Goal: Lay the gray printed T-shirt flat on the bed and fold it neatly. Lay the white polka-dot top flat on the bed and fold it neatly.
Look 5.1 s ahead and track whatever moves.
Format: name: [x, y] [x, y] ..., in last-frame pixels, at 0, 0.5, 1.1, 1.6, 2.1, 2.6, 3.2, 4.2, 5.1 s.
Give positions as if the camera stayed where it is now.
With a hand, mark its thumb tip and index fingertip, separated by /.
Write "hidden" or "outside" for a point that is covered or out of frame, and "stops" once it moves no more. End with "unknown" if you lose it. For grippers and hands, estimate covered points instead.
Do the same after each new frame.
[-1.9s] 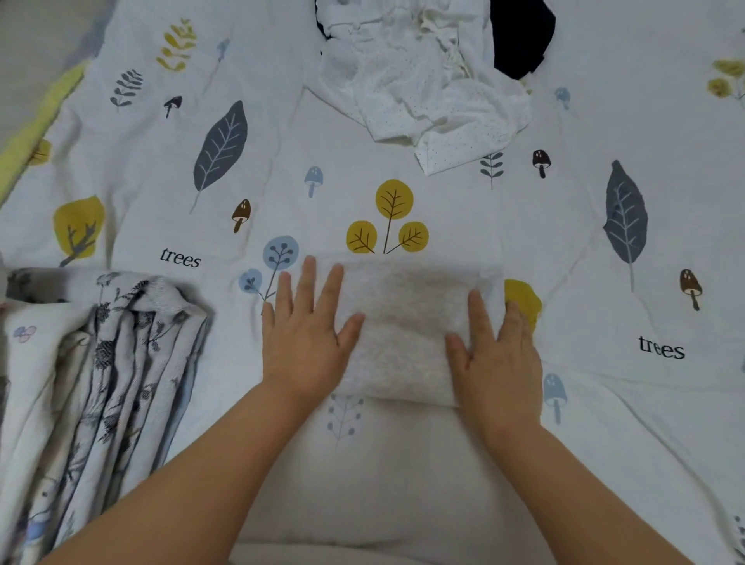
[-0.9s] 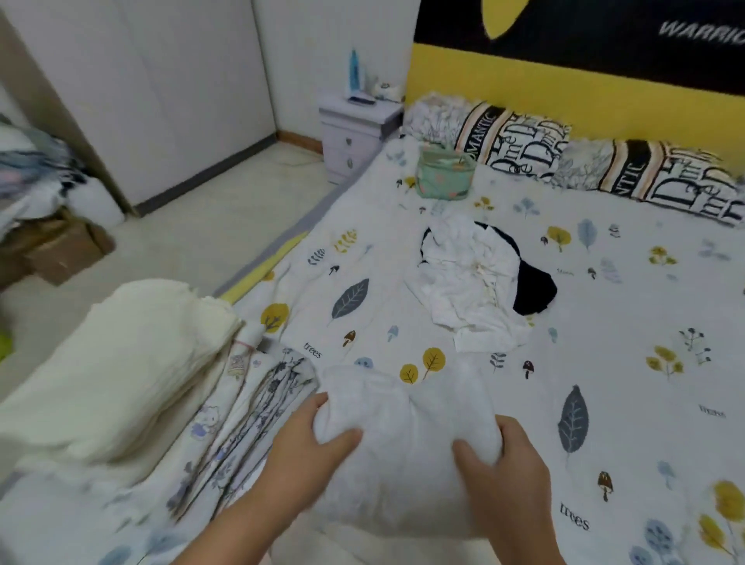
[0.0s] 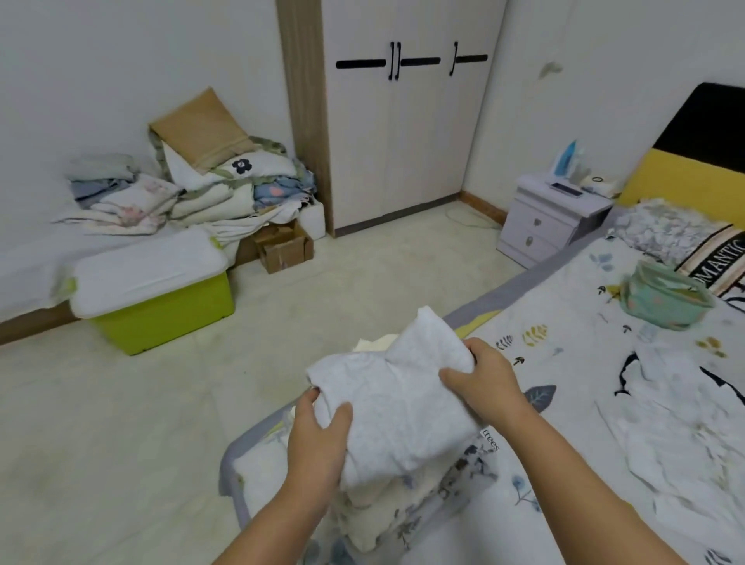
gray T-shirt: [396, 402] [360, 394] [383, 391] stops
white polka-dot top: [681, 437] [681, 437] [681, 437] [681, 437] [681, 437] [681, 437] [681, 437] outside outside
left hand: [345, 396]/[321, 379] [346, 410]/[309, 401] [367, 411]/[355, 379] [466, 423]/[458, 401] [664, 564]/[641, 531] [686, 534]/[674, 520] [641, 507]/[660, 497] outside unknown
right hand: [440, 368]/[449, 354] [400, 359]/[411, 342] [382, 377]/[397, 358] [497, 435]/[488, 422] outside outside [679, 528]/[700, 502] outside unknown

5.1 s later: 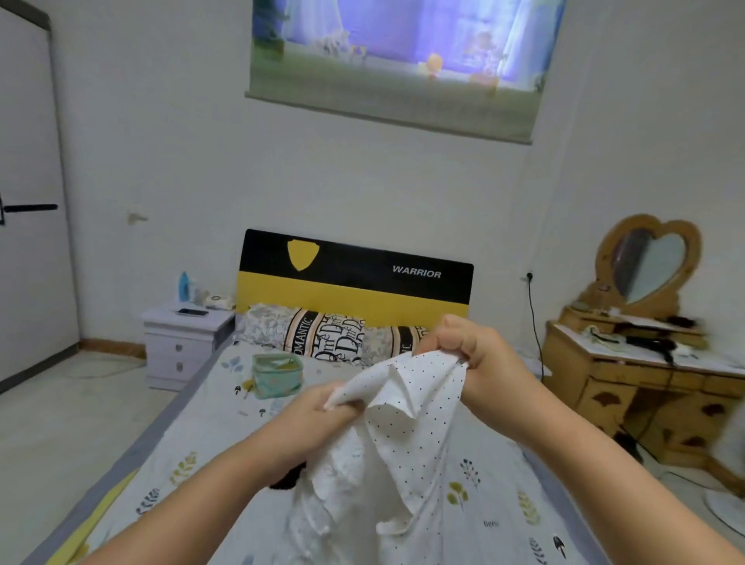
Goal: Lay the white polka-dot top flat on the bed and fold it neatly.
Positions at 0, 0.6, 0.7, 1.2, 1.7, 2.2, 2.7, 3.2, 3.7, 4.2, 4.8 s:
white polka-dot top: [382, 460] [364, 463] [369, 462] [393, 493] [379, 525] [361, 547] [365, 545] outside outside outside outside
left hand: [366, 404]/[374, 403] [395, 376]/[379, 378] [382, 400]/[377, 382] [340, 489]/[337, 478] [309, 402]/[274, 409] [296, 390]/[299, 383] [245, 356]/[252, 379] [275, 501]/[257, 456] [238, 488]/[252, 509] outside [266, 547]/outside
right hand: [411, 374]/[411, 373] [391, 395]/[389, 388] [410, 356]/[425, 365] [507, 358]/[509, 363] [492, 485]/[506, 481] [459, 473]/[477, 466] [526, 421]/[520, 440] [549, 467]/[568, 508] outside outside outside

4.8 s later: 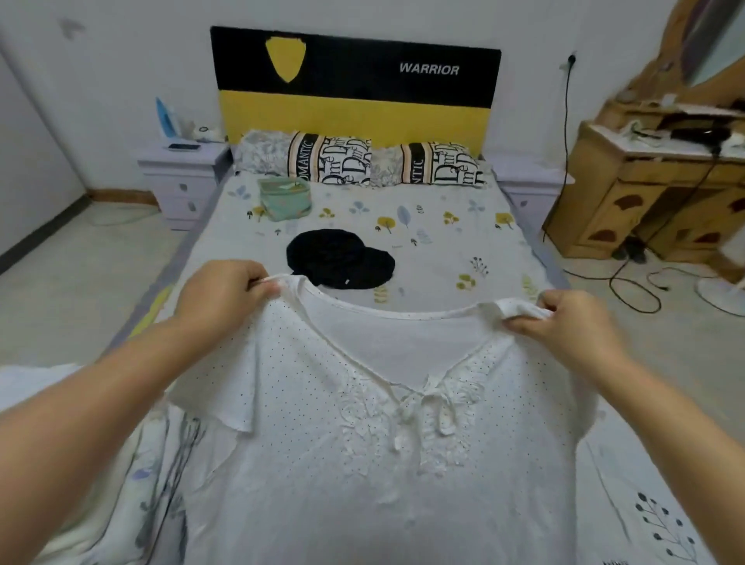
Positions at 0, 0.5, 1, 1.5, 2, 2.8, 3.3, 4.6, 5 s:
white polka-dot top: [390, 448] [378, 418] [372, 411] [372, 417] [369, 403] [366, 415] [361, 397] [368, 410] [365, 414]
left hand: [279, 280]/[259, 299] [308, 329]/[303, 338] [311, 334]/[304, 342] [302, 355]/[289, 353] [293, 342]/[283, 348] [318, 347]/[316, 350] [336, 340]/[327, 322] [332, 427]/[333, 417] [277, 486]/[326, 441]
right hand: [498, 320]/[542, 333] [436, 344]/[440, 352] [417, 340]/[426, 346] [442, 350]/[440, 347] [436, 344]/[440, 350] [407, 349]/[410, 353] [388, 340]/[400, 321] [399, 434]/[396, 431] [467, 478]/[416, 439]

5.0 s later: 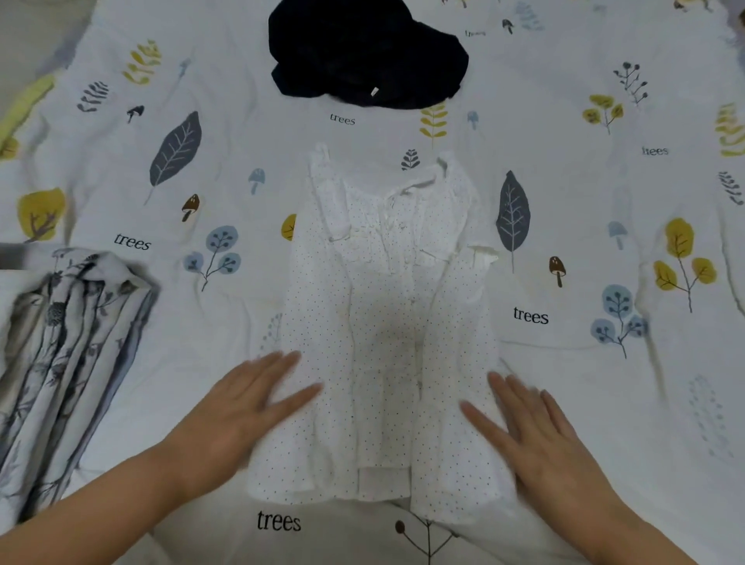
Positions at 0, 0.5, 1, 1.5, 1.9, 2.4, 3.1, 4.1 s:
white polka-dot top: [384, 338] [391, 308] [387, 225] [394, 232] [380, 309] [382, 303] [345, 294] [320, 304]
left hand: [213, 447]/[307, 381] [309, 372]/[334, 361] [307, 154]/[317, 151] [317, 214]/[298, 215] [273, 301]/[266, 315] [276, 229]/[269, 235] [327, 244]/[350, 241] [303, 284]/[287, 240]
right hand: [568, 486]/[475, 398] [474, 414]/[430, 393] [471, 174]/[460, 168] [451, 231]/[476, 223] [462, 309]/[470, 316] [487, 263]/[490, 281] [387, 291]/[389, 263] [342, 296]/[347, 280]

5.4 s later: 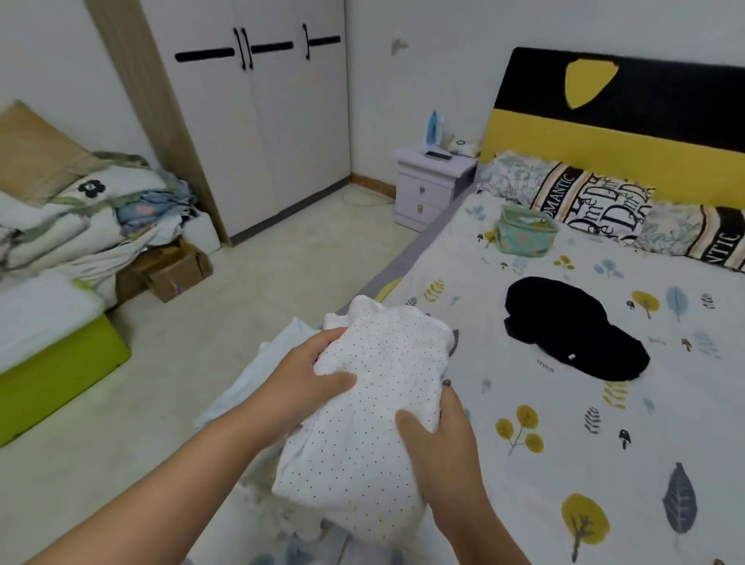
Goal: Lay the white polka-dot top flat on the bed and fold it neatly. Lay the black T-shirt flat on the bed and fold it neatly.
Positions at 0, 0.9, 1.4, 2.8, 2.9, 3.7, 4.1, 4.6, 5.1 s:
white polka-dot top: [367, 414] [273, 377] [274, 380] hidden hidden hidden hidden hidden hidden
black T-shirt: [573, 328] [573, 328] [573, 328] [573, 328] [573, 328] [573, 328] [573, 328] [556, 355] [573, 385]
left hand: [353, 373]/[359, 329] [258, 356]/[264, 327] [258, 348]/[271, 327] [549, 395]/[550, 391] [547, 388]/[548, 384] [513, 396]/[510, 383] [508, 400]/[506, 388] [510, 399]/[506, 387] [553, 401]/[547, 399]
right hand: [401, 408]/[408, 389] [286, 396]/[326, 361] [309, 391]/[321, 375] [618, 439]/[608, 426] [613, 429]/[605, 419] [571, 391]/[569, 379] [570, 366]/[569, 348] [546, 410]/[544, 403] [559, 440]/[552, 429]

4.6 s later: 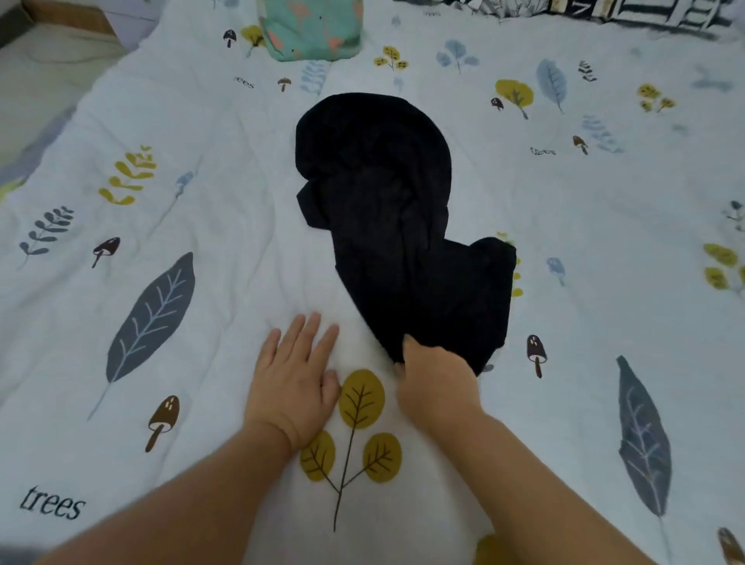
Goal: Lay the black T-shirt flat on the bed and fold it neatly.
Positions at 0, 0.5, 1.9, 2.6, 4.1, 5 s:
black T-shirt: [398, 239] [443, 337] hidden hidden hidden hidden
left hand: [330, 370]/[328, 336] [397, 394]/[377, 413] unknown
right hand: [402, 361]/[398, 346] [430, 542]/[409, 488] unknown

